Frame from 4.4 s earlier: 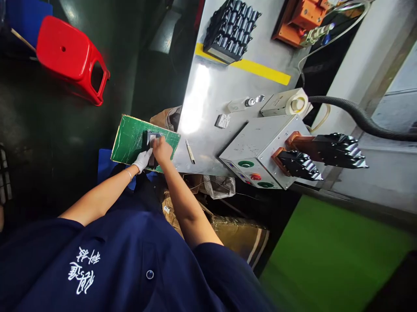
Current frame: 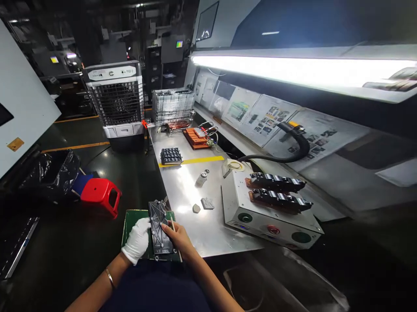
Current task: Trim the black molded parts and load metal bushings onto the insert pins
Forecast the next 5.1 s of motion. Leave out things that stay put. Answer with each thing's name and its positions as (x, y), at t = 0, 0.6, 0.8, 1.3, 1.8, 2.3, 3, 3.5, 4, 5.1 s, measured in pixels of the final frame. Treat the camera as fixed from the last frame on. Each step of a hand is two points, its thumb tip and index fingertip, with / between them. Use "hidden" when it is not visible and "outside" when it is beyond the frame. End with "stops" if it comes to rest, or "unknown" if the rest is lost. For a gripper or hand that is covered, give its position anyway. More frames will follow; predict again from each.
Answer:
black molded plastic part: (160, 228) (142, 227) (144, 229) (144, 229) (140, 226) (140, 227) (140, 229) (141, 229) (141, 221) (138, 226)
slim trimming knife: (173, 224) (166, 200) (169, 205) (177, 210) (179, 220) (179, 214) (178, 213) (179, 214) (173, 221) (173, 225)
left hand: (152, 227)/(155, 225) (139, 214)/(138, 198) (142, 217)/(140, 200) (142, 219)/(140, 202) (138, 216)/(138, 200) (139, 217)/(139, 201) (141, 218)/(142, 203) (141, 217)/(141, 201) (137, 213)/(134, 197) (135, 218)/(132, 201)
right hand: (160, 223)/(159, 224) (168, 204)/(165, 204) (161, 203)/(165, 211) (161, 201)/(168, 211) (158, 217)/(165, 222) (157, 216)/(166, 222) (158, 218)/(167, 223) (159, 217)/(168, 224) (156, 212)/(162, 223) (155, 216)/(163, 224)

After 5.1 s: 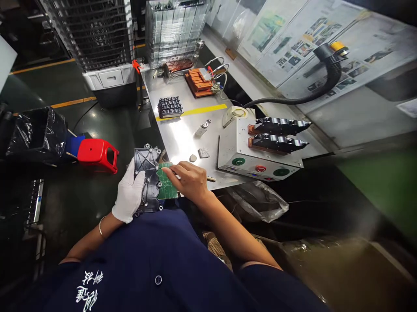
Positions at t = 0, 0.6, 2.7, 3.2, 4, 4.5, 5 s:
black molded plastic part: (147, 179) (148, 182) hidden (144, 160) (131, 148) (129, 151) (122, 151)
slim trimming knife: (186, 173) (188, 171) (162, 173) (183, 174) (173, 166) (163, 161) (171, 176)
right hand: (165, 168)/(172, 174) (165, 169)/(174, 174) (160, 175)/(160, 172) (161, 172)/(163, 162) (157, 168)/(165, 156) (160, 164)/(160, 168) (172, 168)/(170, 177)

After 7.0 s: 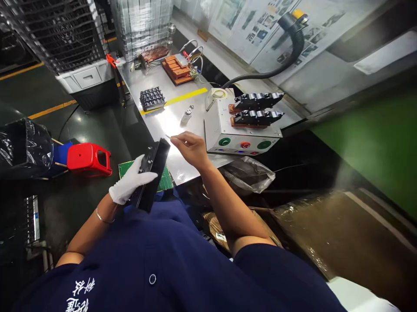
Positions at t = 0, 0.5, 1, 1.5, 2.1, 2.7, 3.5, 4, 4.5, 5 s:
black molded plastic part: (150, 174) (147, 185) (150, 182) (151, 182) (155, 168) (155, 174) (148, 178) (151, 187) (154, 193) (146, 185)
slim trimming knife: (175, 140) (186, 163) (180, 153) (175, 155) (180, 165) (182, 175) (198, 176) (198, 179) (177, 183) hidden
left hand: (159, 172)/(156, 158) (153, 179)/(162, 176) (158, 173)/(162, 183) (162, 175)/(163, 171) (155, 181)/(143, 157) (157, 189)/(147, 164) (149, 187)/(142, 170) (145, 194)/(144, 179) (143, 193)/(148, 183) (143, 184)/(151, 172)
right hand: (172, 140)/(171, 144) (182, 166)/(179, 166) (181, 150)/(175, 155) (172, 153)/(171, 164) (169, 170)/(176, 167) (169, 181)/(183, 179) (176, 176)/(178, 181) (175, 180)/(177, 185) (172, 193)/(193, 196) (161, 196)/(175, 183)

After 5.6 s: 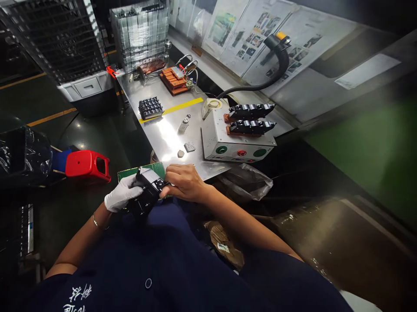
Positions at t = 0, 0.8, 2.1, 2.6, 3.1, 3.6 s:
black molded plastic part: (146, 191) (145, 162) (137, 172) (135, 172) (138, 171) (144, 172)
slim trimming knife: hidden hidden (164, 170) (166, 187) (166, 188) (169, 181)
left hand: (144, 188)/(150, 180) (134, 165)/(133, 161) (137, 168)/(140, 162) (138, 181)/(140, 168) (144, 178)/(145, 163) (146, 172)/(148, 165)
right hand: (158, 196)/(169, 186) (156, 170)/(162, 179) (162, 172)/(160, 173) (163, 194)/(164, 192) (157, 201)/(170, 195) (161, 186)/(169, 187)

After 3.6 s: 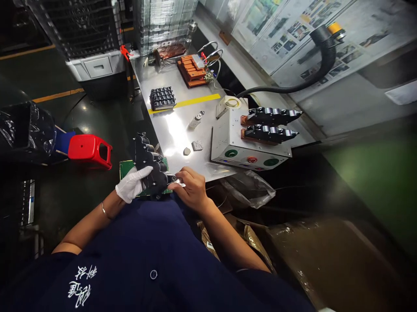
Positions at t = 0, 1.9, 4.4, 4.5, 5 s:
black molded plastic part: (150, 166) hidden (134, 165) (139, 168) (134, 165)
slim trimming knife: (176, 179) (155, 187) (159, 179) (159, 179) (164, 177)
right hand: (167, 184)/(174, 185) (151, 185)/(155, 187) (154, 181)/(157, 187) (154, 180)/(157, 186) (161, 176)/(163, 183)

